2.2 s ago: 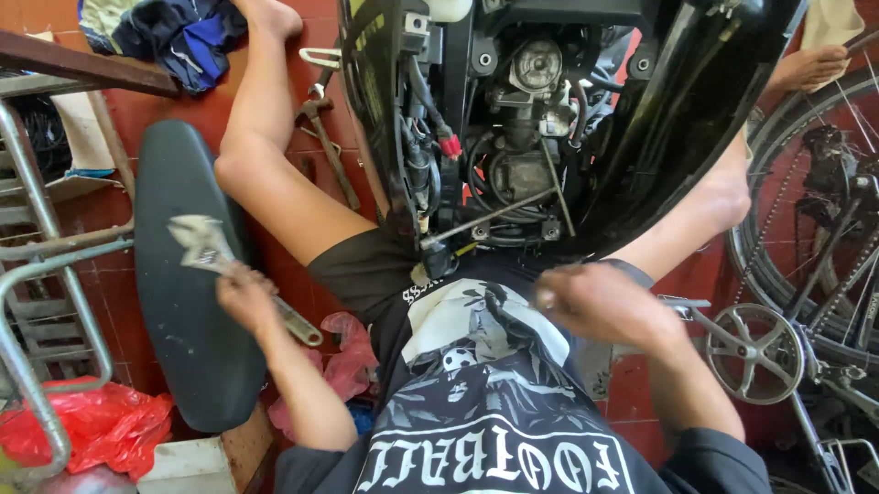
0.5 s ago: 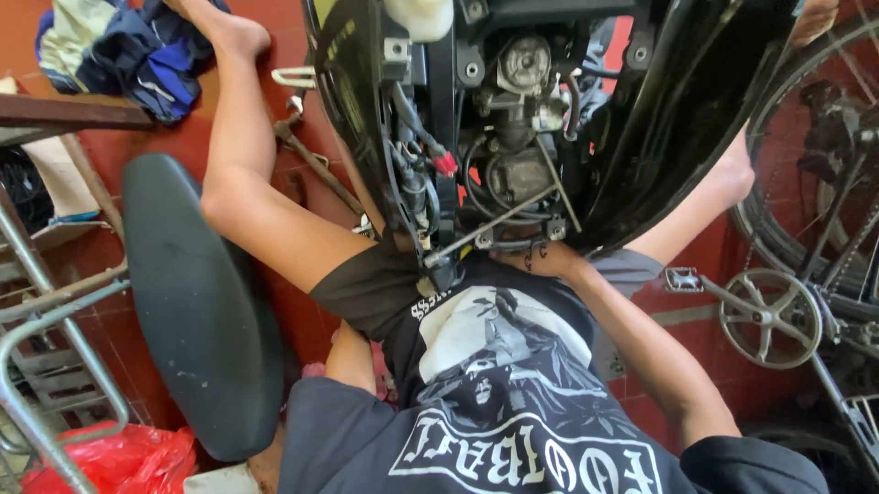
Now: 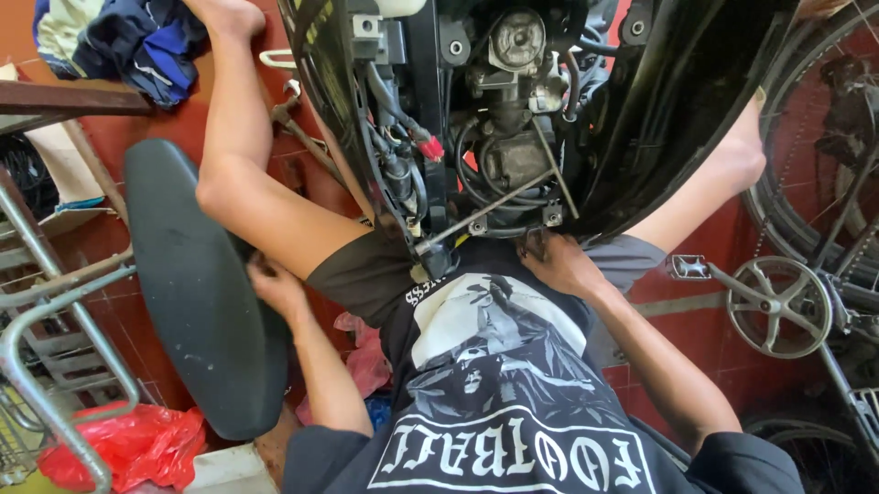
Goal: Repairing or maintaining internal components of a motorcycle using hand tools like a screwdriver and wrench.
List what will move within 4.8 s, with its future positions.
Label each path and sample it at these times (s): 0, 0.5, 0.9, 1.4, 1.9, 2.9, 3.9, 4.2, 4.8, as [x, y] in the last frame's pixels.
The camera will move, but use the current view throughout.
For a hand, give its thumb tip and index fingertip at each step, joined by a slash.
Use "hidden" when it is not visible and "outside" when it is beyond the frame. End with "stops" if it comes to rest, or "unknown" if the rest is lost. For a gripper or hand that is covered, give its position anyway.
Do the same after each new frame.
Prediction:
yellow-handled brush: [460, 240] [460, 240] [460, 240] [362, 341] [499, 249] [471, 229] [546, 265] [560, 271] [557, 262]
orange-handled screwdriver: hidden hidden hidden [711, 292] [632, 171] hidden [591, 294] [606, 296] [604, 286]
socket wrench with green band: hidden hidden hidden [583, 268] [579, 101] [590, 91] hidden hidden [587, 76]
left hand: [278, 254]/[271, 253] [429, 287]/[413, 273] [426, 290]/[420, 288] [359, 368]/[353, 368] [537, 266]/[534, 221] [586, 203]/[590, 151] [523, 241]/[539, 222] [488, 192]/[497, 182] [472, 197]/[472, 208]
right hand: [517, 251]/[534, 258] [523, 257]/[539, 256] [552, 286]/[554, 279] [665, 301]/[656, 288] [617, 161]/[618, 152] [601, 153]/[619, 150] [573, 311]/[575, 296] [590, 310]/[603, 299] [592, 299]/[605, 294]

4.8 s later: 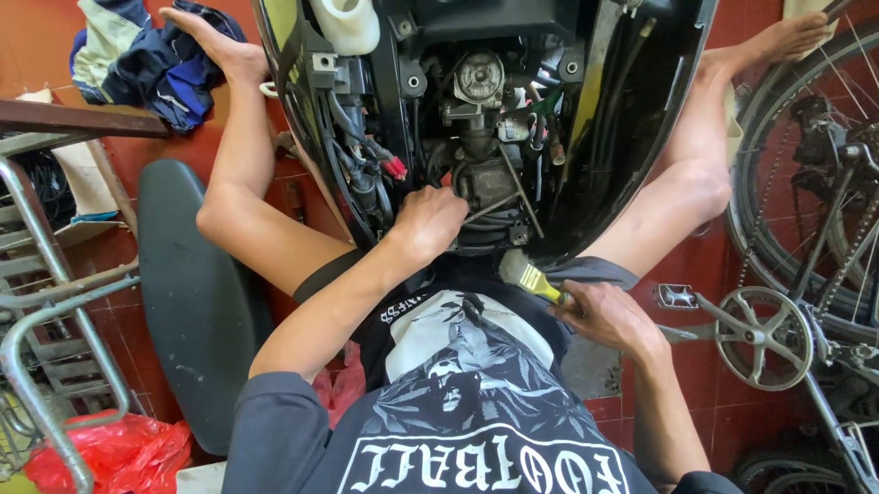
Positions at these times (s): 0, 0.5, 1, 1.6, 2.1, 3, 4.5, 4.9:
yellow-handled brush: [533, 280] [516, 268] [487, 170] [506, 195] [585, 207] [507, 127] [503, 134] [500, 140]
orange-handled screwdriver: [567, 301] [553, 290] [497, 227] [514, 233] [568, 255] [519, 187] [528, 195] [525, 197]
metal T-handle socket wrench: [488, 210] [488, 210] [488, 210] [488, 210] [490, 234] [494, 266] [534, 267] [538, 267]
left hand: [446, 213]/[446, 224] [445, 208]/[455, 209] [442, 205]/[448, 205] [434, 197]/[453, 177] [449, 171]/[457, 151] [451, 190]/[443, 154] [457, 146]/[444, 134] [437, 157]/[440, 146]
right hand: [555, 313]/[569, 308] [538, 301]/[550, 290] [482, 242]/[492, 216] [492, 232]/[513, 230] [514, 253]/[527, 249] [500, 181]/[507, 190] [503, 190]/[514, 197] [501, 190]/[513, 199]

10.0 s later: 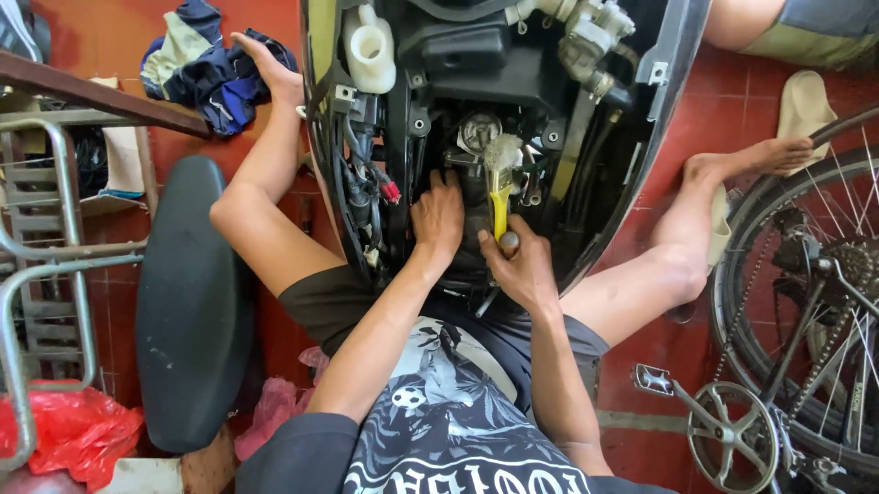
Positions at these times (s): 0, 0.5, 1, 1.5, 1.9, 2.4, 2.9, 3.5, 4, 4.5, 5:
yellow-handled brush: [500, 189] [492, 193] [493, 196] [512, 188] [481, 188] [429, 215] [416, 216] [468, 238] [478, 239] stops
orange-handled screwdriver: [508, 243] [504, 248] [503, 249] [505, 249] [481, 242] [455, 277] [554, 290] [564, 207] [548, 136] [550, 135] [535, 151]
metal T-handle socket wrench: [486, 302] [485, 306] [489, 302] [489, 242] [469, 204] [454, 235] [440, 266] [472, 205] [469, 221] stops
left hand: [445, 194]/[450, 181] [445, 193]/[448, 189] [450, 190]/[453, 186] [478, 222]/[473, 211] [439, 217]/[469, 234] [449, 227]/[474, 221] [437, 239]/[444, 239] [467, 261]/[464, 256] [476, 262]/[468, 242] stops
right hand: [484, 238]/[493, 241] [478, 241]/[488, 240] [477, 244]/[483, 244] [470, 230]/[477, 231] [450, 235]/[460, 225] [422, 268]/[429, 239] [585, 266]/[544, 263] [645, 213]/[596, 220] [617, 93]/[569, 128] [614, 88]/[568, 121] [571, 138]/[541, 155]

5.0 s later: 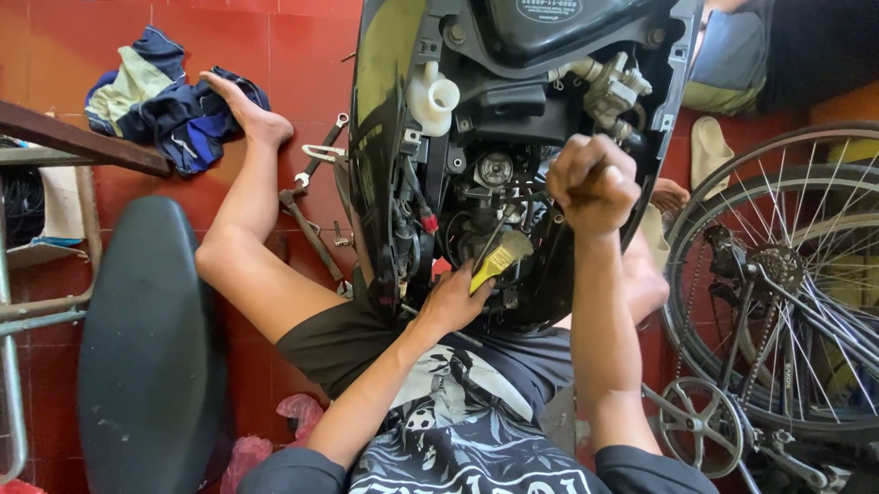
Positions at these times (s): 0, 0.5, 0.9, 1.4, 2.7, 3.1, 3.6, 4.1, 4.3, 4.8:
yellow-handled brush: [496, 262] [486, 255] [483, 255] [482, 257] [474, 258] [469, 259] [467, 256] [472, 262] [475, 272] [508, 278]
orange-handled screwdriver: [580, 178] [581, 182] [582, 175] [563, 197] [568, 195] [564, 194] [561, 191] [556, 199] [559, 196] [571, 195]
metal T-handle socket wrench: [488, 247] [486, 245] [486, 241] [483, 242] [477, 245] [470, 247] [465, 243] [469, 249] [471, 257] [501, 262]
left hand: [496, 284]/[477, 263] [493, 282]/[475, 264] [493, 283]/[475, 266] [489, 282]/[478, 268] [495, 292]/[482, 273] [494, 292]/[481, 274] [495, 293]/[481, 274] [490, 293]/[480, 267] [481, 301]/[477, 277] [477, 290]/[484, 278]
right hand: [618, 167]/[580, 182] [654, 167]/[617, 168] [653, 147]/[621, 151] [624, 201]/[590, 207] [599, 165]/[580, 191] [600, 161]/[582, 187] [594, 156]/[578, 181] [551, 174]/[540, 194] [567, 172]/[552, 193] [573, 172]/[557, 192]

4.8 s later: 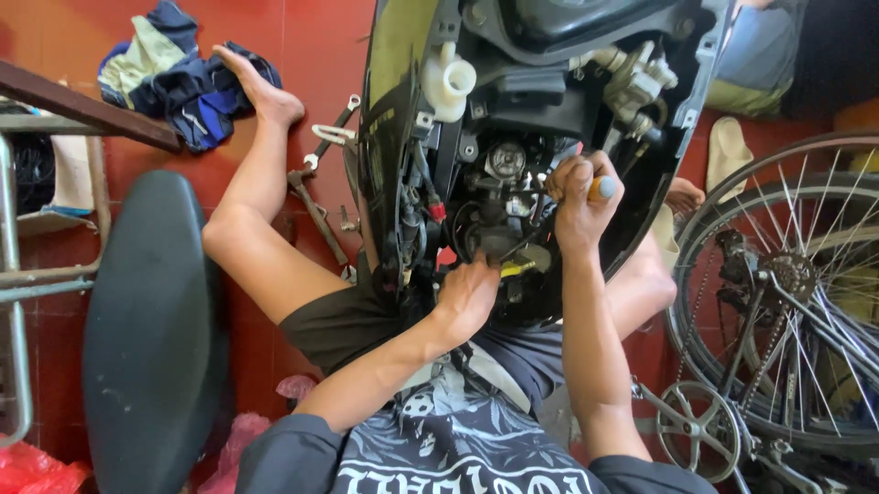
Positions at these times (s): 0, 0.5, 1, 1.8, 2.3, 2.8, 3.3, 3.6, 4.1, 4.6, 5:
yellow-handled brush: [516, 269] [543, 240] stops
orange-handled screwdriver: [585, 188] [579, 188] [593, 174] [603, 187] [581, 160] [585, 166] [566, 163] [556, 170] [567, 168] [614, 239] [649, 296]
metal T-handle socket wrench: [511, 252] [468, 292] stops
left hand: [482, 280]/[489, 269] [493, 259]/[497, 246] [485, 253]/[487, 245] [486, 252]/[486, 229] [489, 248]/[489, 225] [549, 201]/[559, 175] [548, 190]/[546, 192] [549, 189]/[542, 189] [555, 193]/[556, 190] [566, 244]/[574, 206] [533, 271]/[546, 265]
right hand: [589, 164]/[570, 184] [569, 158]/[555, 188] [588, 145]/[568, 180] [604, 155]/[582, 183] [574, 132]/[566, 159] [620, 128]/[587, 174] [612, 136]/[574, 173] [603, 134]/[569, 173] [621, 135]/[587, 173] [725, 260]/[663, 275] [820, 309]/[757, 331]

